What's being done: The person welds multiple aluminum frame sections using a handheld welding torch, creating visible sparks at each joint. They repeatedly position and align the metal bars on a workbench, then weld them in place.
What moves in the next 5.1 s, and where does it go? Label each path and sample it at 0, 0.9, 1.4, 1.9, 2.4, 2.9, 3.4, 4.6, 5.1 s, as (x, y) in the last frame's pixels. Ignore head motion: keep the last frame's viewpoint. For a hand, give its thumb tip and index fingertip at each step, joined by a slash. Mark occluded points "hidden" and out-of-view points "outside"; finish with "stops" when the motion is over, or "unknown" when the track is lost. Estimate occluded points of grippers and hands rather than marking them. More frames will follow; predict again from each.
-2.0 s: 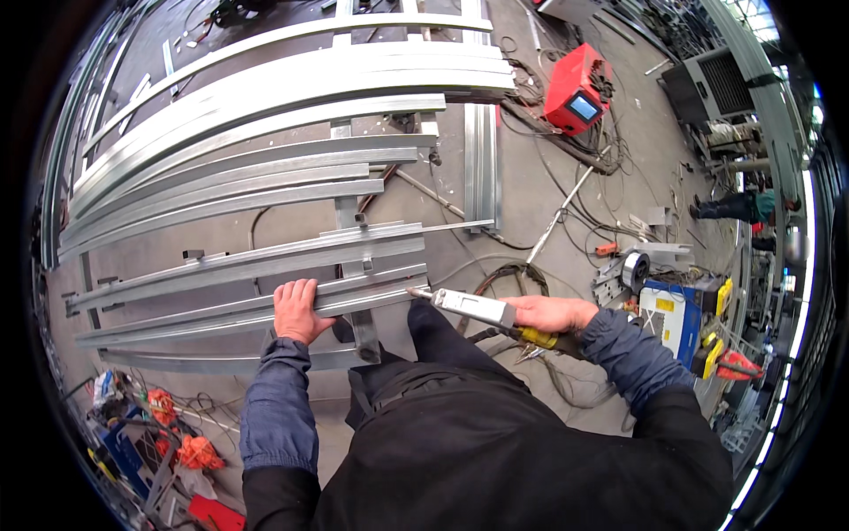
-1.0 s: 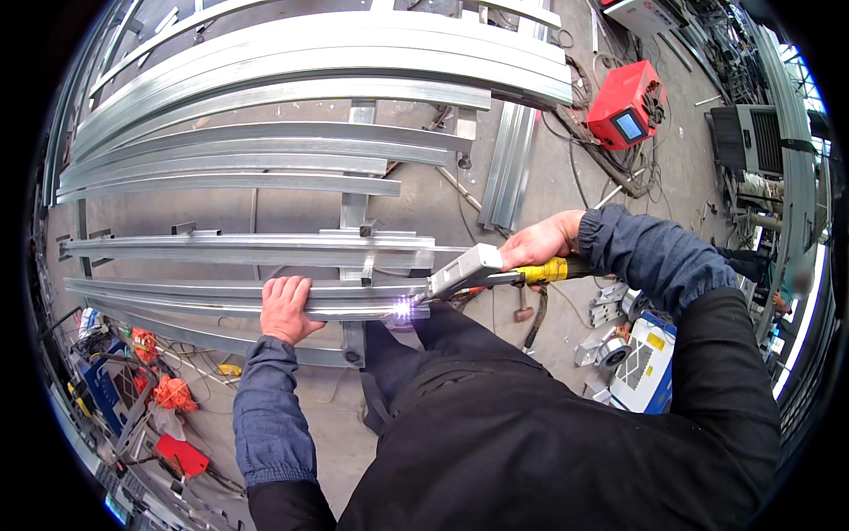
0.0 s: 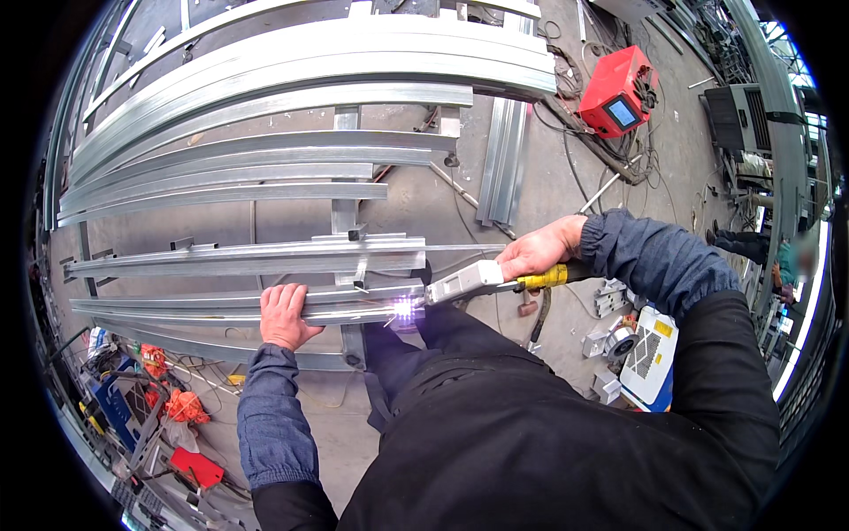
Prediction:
handheld welding torch: (467, 280) (473, 284) (474, 286) (484, 281) (435, 369) (267, 347) (283, 310) (281, 303) (281, 303)
long wide metal channel: (245, 308) (245, 304) (246, 297) (252, 291) (242, 268) (217, 240) (217, 240) (212, 267) (216, 264)
left hand: (318, 323)/(305, 288) (318, 324)/(306, 288) (319, 323)/(305, 287) (320, 322)/(305, 285) (306, 321)/(290, 286) (270, 437)/(264, 431) (302, 463)/(300, 459) (111, 315)/(104, 290) (108, 314)/(105, 302)
right hand: (494, 279)/(500, 291) (502, 284)/(504, 293) (505, 287)/(504, 297) (516, 282)/(512, 287) (462, 381)/(447, 370) (271, 361)/(287, 343) (279, 318)/(298, 305) (272, 324)/(292, 317) (186, 310)/(198, 296)

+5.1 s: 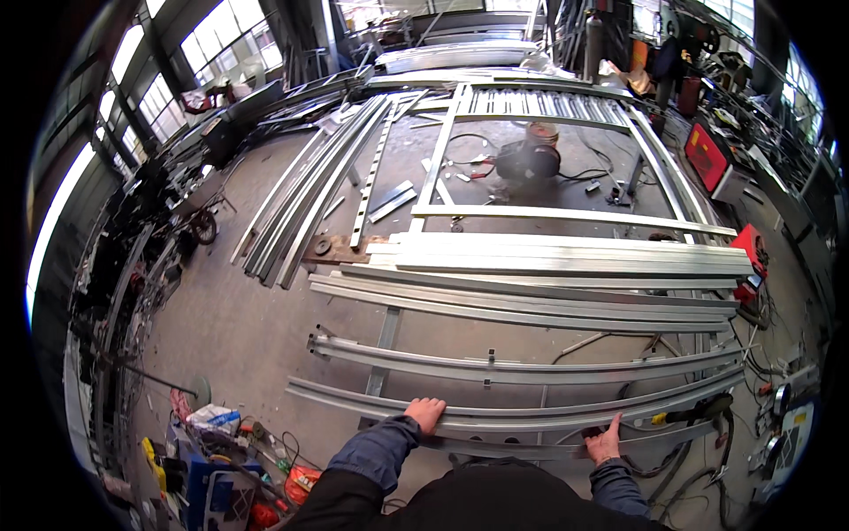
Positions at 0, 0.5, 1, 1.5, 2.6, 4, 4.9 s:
long wide metal channel: (511, 419) (587, 432) (507, 446) (429, 402) (283, 279) (321, 191) (308, 195)
left hand: (435, 424)/(441, 409) (411, 460)/(412, 448) (295, 448)/(295, 434) (242, 420)/(240, 406) (210, 335)/(208, 331) (297, 191)/(292, 179) (253, 265)/(257, 254)
right hand: (621, 414)/(602, 416) (589, 432)/(580, 446) (455, 461)/(456, 464) (331, 399)/(339, 399) (231, 292)/(252, 304) (280, 256)/(292, 261) (272, 281)/(284, 284)

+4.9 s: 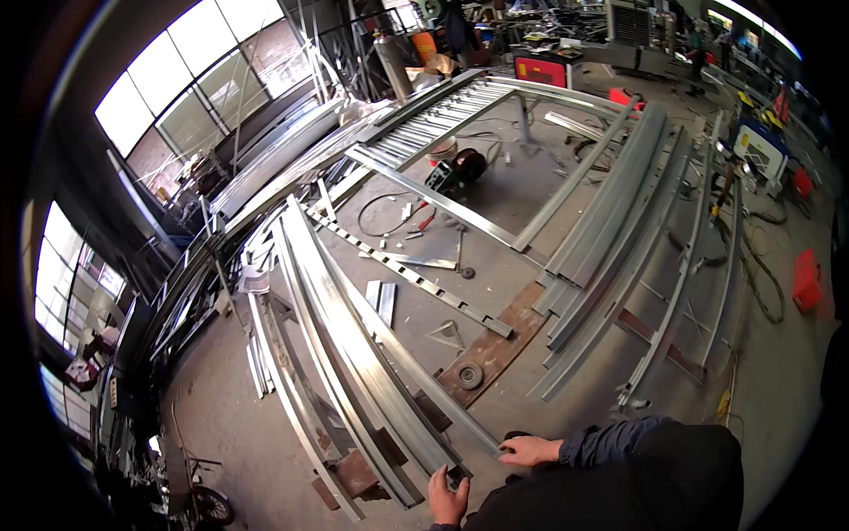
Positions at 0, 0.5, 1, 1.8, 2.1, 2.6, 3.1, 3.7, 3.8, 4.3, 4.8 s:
long metal channel bar: (639, 272) (639, 272) (639, 272) (634, 267) (631, 269) (635, 277) (643, 267) (650, 252) stops
long metal channel bar: (593, 234) (593, 234) (593, 234) (593, 234) (593, 234) (593, 234) (593, 234) (641, 240) (643, 243) (654, 224) (654, 224)
long narrow metal strip: hidden hidden hidden hidden hidden hidden hidden hidden hidden (626, 232) (682, 225)
left hand: (467, 479)/(445, 467) (504, 508)/(504, 496) (587, 480)/(583, 467) (551, 403)/(522, 377) (557, 405)/(534, 391) (564, 410)/(552, 383) (611, 356)/(601, 344) (589, 333)/(571, 334) (583, 335)/(563, 334) (561, 344)/(548, 336) (674, 386)/(663, 390)
right hand: (501, 460)/(501, 449) (574, 492)/(576, 486) (650, 478)/(636, 483) (704, 461)/(695, 468) (711, 445)/(703, 453) (713, 427)/(707, 435) (736, 405)/(732, 413) (741, 371)/(738, 380) (741, 365)/(738, 375) (730, 329)/(726, 336) (682, 234)/(669, 248)

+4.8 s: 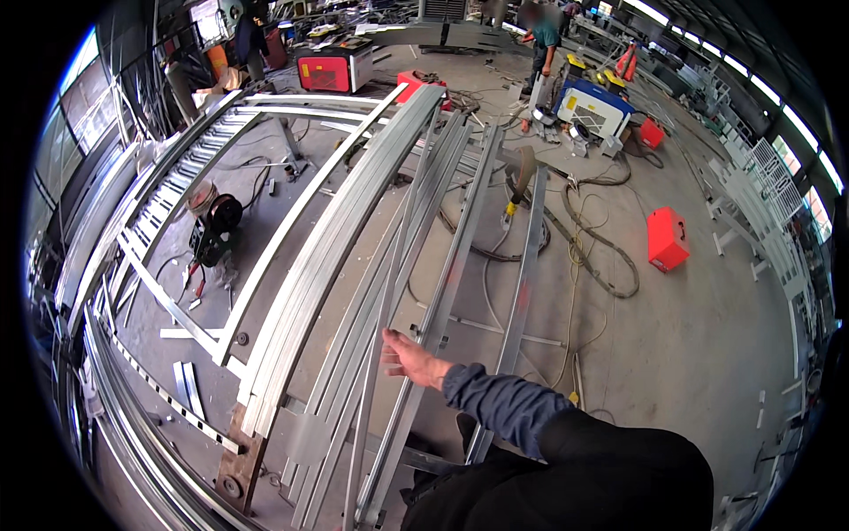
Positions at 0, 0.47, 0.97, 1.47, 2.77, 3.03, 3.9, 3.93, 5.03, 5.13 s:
long narrow metal strip: (386, 319) (421, 333) (443, 336) (448, 344) (405, 403) (429, 354) (409, 400) (410, 399) (406, 409) (434, 380)
left hand: outside outside outside (372, 528)/(368, 523) (387, 509)/(372, 501) (387, 509)/(375, 501) (415, 488)/(400, 474) (417, 489)/(402, 475) (383, 527)/(383, 523) (386, 525)/(383, 522)
right hand: (386, 334)/(382, 341) (392, 397)/(396, 396) (404, 396)/(409, 395) (418, 377)/(441, 368) (425, 366)/(434, 372) (421, 370)/(440, 365) (433, 351)/(443, 360) (432, 351)/(443, 361) (440, 345)/(445, 351) (441, 343)/(446, 349)

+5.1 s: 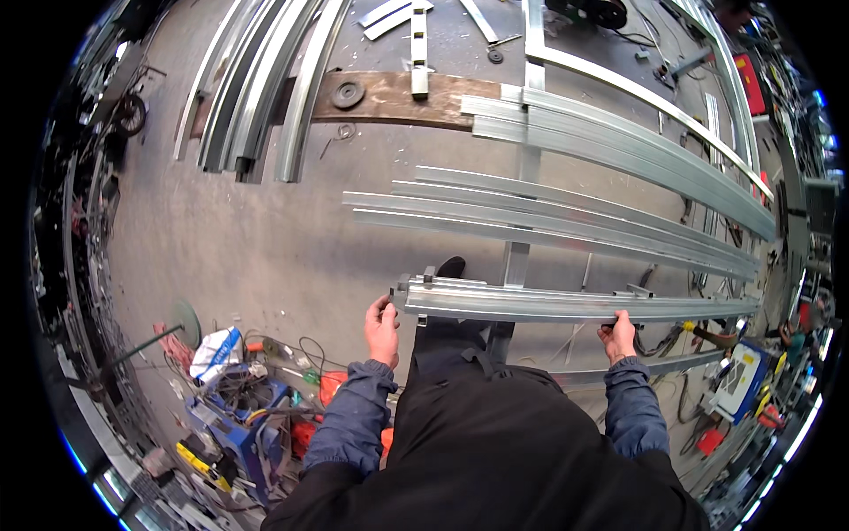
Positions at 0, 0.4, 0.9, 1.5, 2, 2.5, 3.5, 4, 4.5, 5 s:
long narrow metal strip: (577, 307) (568, 305) (563, 305) (570, 305) (586, 310) (599, 308) (648, 315) stops
long narrow metal strip: hidden hidden hidden hidden (621, 170) (642, 169) (660, 251) (641, 276) (653, 297) (655, 303)
left hand: (389, 305)/(387, 297) (397, 287)/(396, 280) (395, 285)/(397, 271) (393, 285)/(395, 272) (391, 201)/(388, 186) (541, 152)/(564, 130) (412, 302)/(410, 291) (368, 296)/(366, 290) (397, 303)/(399, 294) (419, 317)/(422, 302)
right hand: (619, 309)/(612, 314) (627, 309)/(623, 314) (627, 307)/(625, 313) (619, 307)/(614, 314) (611, 311)/(604, 317) (609, 312)/(598, 322) (641, 237)/(612, 246) (572, 276)/(563, 279) (601, 288)/(595, 297) (613, 289)/(605, 299)

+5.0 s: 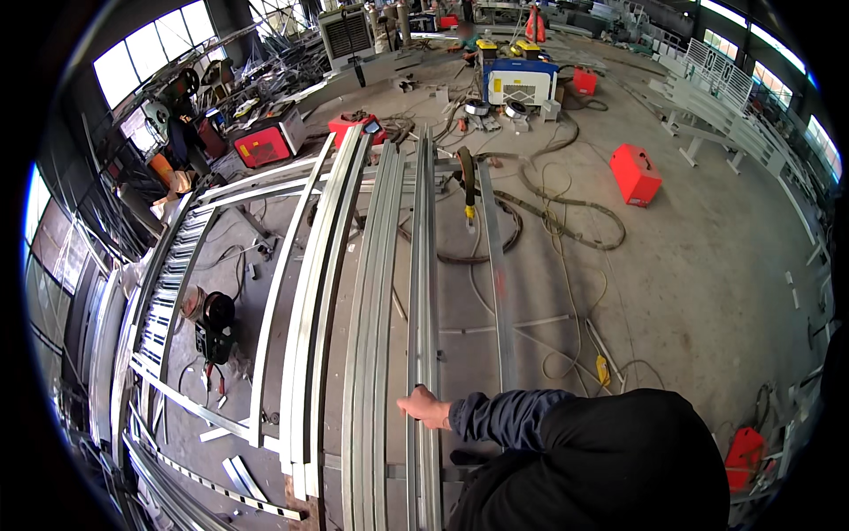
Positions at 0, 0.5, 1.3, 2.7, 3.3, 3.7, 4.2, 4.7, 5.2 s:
long metal channel bar: (381, 332) (381, 332) (381, 332) (381, 332) (381, 332) (381, 332) (381, 332) (368, 435) (389, 368)
long narrow metal strip: (414, 339) (428, 385) (427, 392) (430, 394) (430, 393) (431, 393) (431, 375) stops
left hand: outside outside/(410, 526) (420, 526)/(410, 520) (453, 503)/(424, 499) (451, 500)/(427, 494) (445, 507)/(428, 496) outside/(374, 523) outside/(367, 514) outside
right hand: (399, 404)/(409, 410) (421, 423)/(426, 414) (418, 457)/(397, 456) (428, 463)/(419, 457) (429, 470)/(418, 465) (428, 473)/(416, 467) (410, 469)/(398, 456) (389, 420)/(397, 413) (383, 414)/(393, 416)

